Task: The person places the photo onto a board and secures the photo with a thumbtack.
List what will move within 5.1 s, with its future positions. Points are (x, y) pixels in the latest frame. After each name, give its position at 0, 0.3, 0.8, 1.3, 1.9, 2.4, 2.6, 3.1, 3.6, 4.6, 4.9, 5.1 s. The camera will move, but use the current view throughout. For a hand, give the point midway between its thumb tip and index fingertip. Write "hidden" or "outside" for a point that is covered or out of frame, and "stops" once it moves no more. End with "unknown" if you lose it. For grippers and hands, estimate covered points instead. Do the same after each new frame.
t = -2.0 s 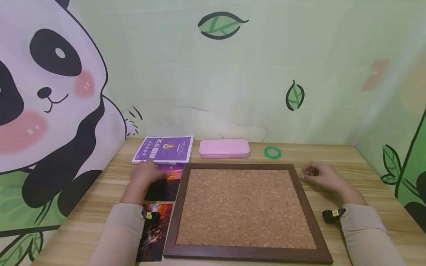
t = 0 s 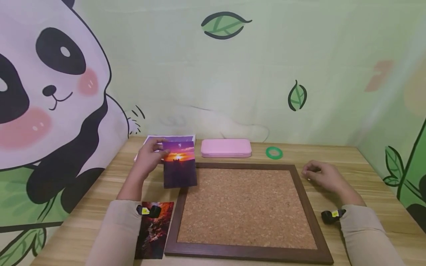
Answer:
purple sunset photo: (180, 164) (192, 169) (204, 183) (206, 189) (207, 192) stops
small metal thumbtack: (304, 174) (299, 164) (262, 159) (227, 163) (207, 174) stops
left hand: (170, 146) (180, 151) (193, 162) (196, 167) (197, 172) stops
right hand: (294, 169) (290, 161) (257, 157) (224, 160) (206, 170) stops

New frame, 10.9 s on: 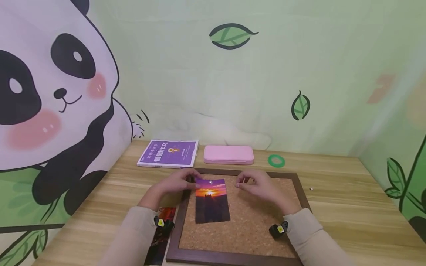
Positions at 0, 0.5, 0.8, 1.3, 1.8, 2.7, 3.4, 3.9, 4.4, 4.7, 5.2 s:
red autumn forest photo: (160, 236) (160, 236) (160, 236) (160, 236) (160, 224) (163, 204) (163, 204) (164, 203) (163, 203) (163, 202) (162, 198)
left hand: (199, 178) (196, 178) (190, 175) (172, 183) (172, 184) (171, 174) (165, 185) (164, 184) (163, 185) (163, 184) (161, 178)
right hand: (232, 180) (250, 177) (258, 174) (277, 168) (298, 171) (300, 179) (299, 179) (299, 181) (299, 182) (299, 182) (301, 180)

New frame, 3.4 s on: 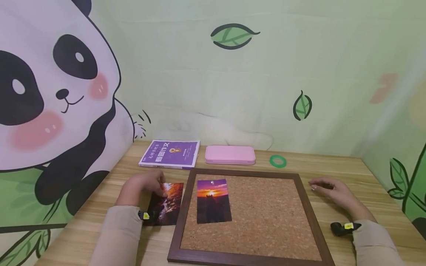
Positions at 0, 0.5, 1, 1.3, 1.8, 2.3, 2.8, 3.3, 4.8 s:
red autumn forest photo: (165, 204) (165, 203) (165, 203) (164, 203) (164, 198) (171, 190) (184, 178) (244, 186) (249, 204)
small metal thumbtack: (312, 188) (312, 189) (311, 187) (312, 187) (313, 185) (314, 182) (308, 171) (263, 163) (248, 182)
left hand: (166, 185) (165, 185) (165, 186) (165, 184) (163, 178) (163, 169) (173, 161) (228, 165) (236, 180)
right hand: (301, 180) (300, 181) (301, 183) (301, 183) (303, 180) (304, 178) (297, 167) (258, 161) (243, 179)

